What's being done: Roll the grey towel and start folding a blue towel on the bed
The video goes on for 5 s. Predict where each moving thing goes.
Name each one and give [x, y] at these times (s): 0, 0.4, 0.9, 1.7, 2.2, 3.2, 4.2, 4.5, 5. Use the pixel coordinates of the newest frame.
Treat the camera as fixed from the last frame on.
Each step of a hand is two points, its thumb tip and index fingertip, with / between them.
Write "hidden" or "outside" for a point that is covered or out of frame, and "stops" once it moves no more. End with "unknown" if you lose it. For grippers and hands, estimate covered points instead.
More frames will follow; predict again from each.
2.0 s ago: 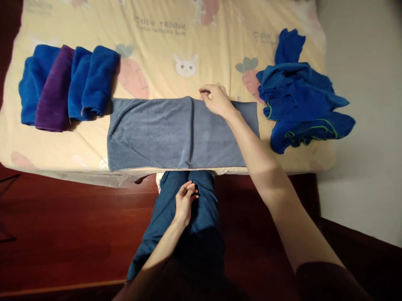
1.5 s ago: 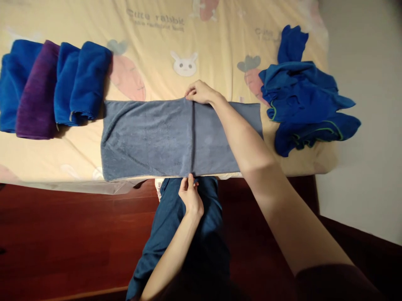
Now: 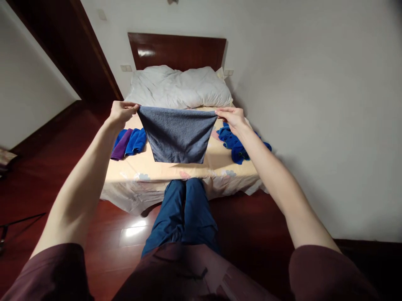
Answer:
grey towel: [178, 134] [185, 143] [184, 148] [179, 152] [179, 155] [181, 161] [181, 160] [181, 160] [181, 156]
left hand: [140, 107]/[139, 106] [146, 123]/[145, 122] [155, 125]/[154, 124] [159, 166]/[159, 166] [158, 170]/[156, 169] [164, 146]/[162, 146] [175, 148]/[174, 144] [175, 148]/[173, 143] [180, 161]/[180, 155]
right hand: [212, 111]/[217, 111] [224, 128]/[228, 127] [212, 125]/[217, 125] [198, 164]/[201, 164] [199, 166]/[205, 168] [195, 146]/[198, 146] [182, 150]/[183, 145] [188, 148]/[190, 143] [184, 161]/[185, 153]

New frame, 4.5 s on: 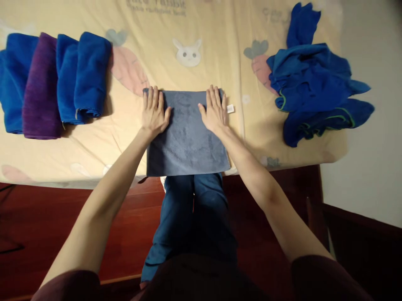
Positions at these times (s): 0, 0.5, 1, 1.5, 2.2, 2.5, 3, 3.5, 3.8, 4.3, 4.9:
grey towel: [187, 133] [187, 127] [187, 130] [187, 129] [188, 135] [187, 140] [187, 141] [187, 142] [187, 144] [188, 142] [189, 141]
left hand: [174, 107]/[167, 90] [187, 143]/[184, 125] [173, 166]/[173, 147] [166, 97]/[155, 80] [153, 163]/[147, 140] [160, 177]/[170, 163] [152, 176]/[161, 165] [146, 175]/[156, 166] [146, 176]/[152, 166] [148, 167]/[149, 164] [146, 162]/[149, 161]
right hand: [201, 106]/[205, 90] [194, 139]/[195, 120] [207, 159]/[208, 139] [202, 93]/[210, 81] [229, 144]/[230, 127] [209, 175]/[207, 162] [219, 171]/[211, 162] [225, 169]/[217, 161] [227, 169]/[222, 163] [229, 164]/[224, 160] [228, 155]/[224, 156]

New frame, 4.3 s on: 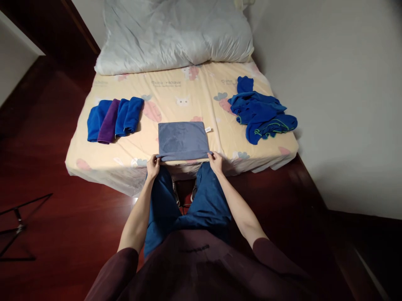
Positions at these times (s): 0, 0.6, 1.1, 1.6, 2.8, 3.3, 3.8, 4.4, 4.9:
left hand: [159, 157]/[160, 157] [158, 156]/[160, 157] [160, 155]/[161, 156] [163, 161]/[163, 154] [159, 163]/[164, 153] [155, 168]/[161, 159] [155, 157]/[157, 157] [155, 158]/[154, 156] [166, 165]/[165, 153]
right hand: [208, 153]/[208, 155] [209, 150]/[208, 153] [209, 151]/[208, 153] [210, 154]/[209, 149] [209, 157]/[204, 150] [209, 162]/[204, 155] [208, 153]/[207, 155] [210, 152]/[211, 150] [201, 161]/[200, 151]

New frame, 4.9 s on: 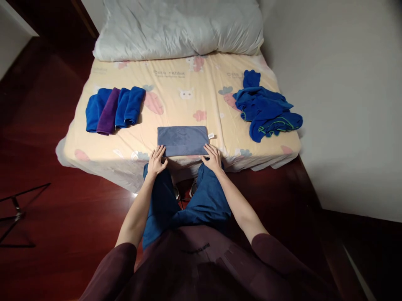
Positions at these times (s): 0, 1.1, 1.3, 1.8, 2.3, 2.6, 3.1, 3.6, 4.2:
left hand: [167, 159]/[167, 147] [156, 156]/[159, 149] [156, 152]/[155, 148] [156, 152]/[154, 148] [155, 153]/[155, 150] [165, 160]/[165, 149] [161, 158]/[165, 146] [157, 153]/[156, 147] [155, 148]/[155, 143]
right hand: [203, 156]/[202, 147] [210, 151]/[208, 145] [209, 149]/[211, 144] [209, 149]/[211, 145] [209, 149]/[209, 147] [202, 156]/[202, 148] [207, 153]/[202, 145] [207, 149]/[208, 145] [207, 146]/[209, 145]

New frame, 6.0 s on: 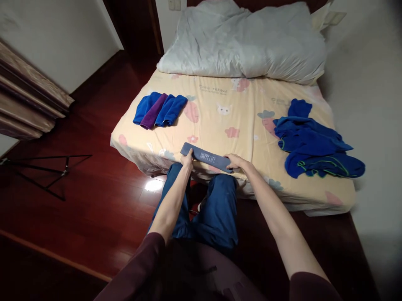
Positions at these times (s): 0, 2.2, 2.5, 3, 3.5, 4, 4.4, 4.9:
grey towel: [207, 157] hidden [159, 110] stops
blue towel: [308, 145] [308, 145] [308, 145] [308, 145] [308, 145] [308, 145] [307, 143] [245, 163]

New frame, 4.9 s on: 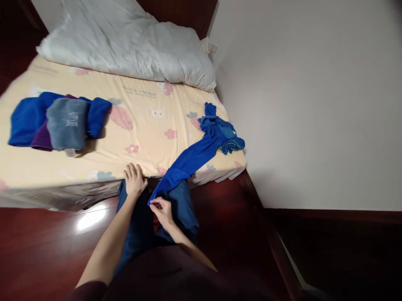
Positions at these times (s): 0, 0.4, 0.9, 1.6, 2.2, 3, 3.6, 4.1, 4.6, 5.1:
blue towel: [188, 161] [189, 165] [188, 170] [161, 194] [168, 184] [134, 236] [115, 261] [132, 232] [157, 151] [162, 175]
left hand: [144, 178]/[137, 165] [160, 200]/[162, 196] [148, 220]/[149, 218] [92, 262]/[95, 259] [139, 241]/[137, 229] outside unknown
right hand: [152, 202]/[151, 200] [151, 229]/[147, 230] [163, 224]/[156, 223] [154, 219]/[149, 219] [145, 230]/[140, 231] [171, 210]/[163, 207] [226, 241]/[218, 235] [235, 204]/[232, 205] [244, 145]/[245, 144] [250, 174]/[249, 170]

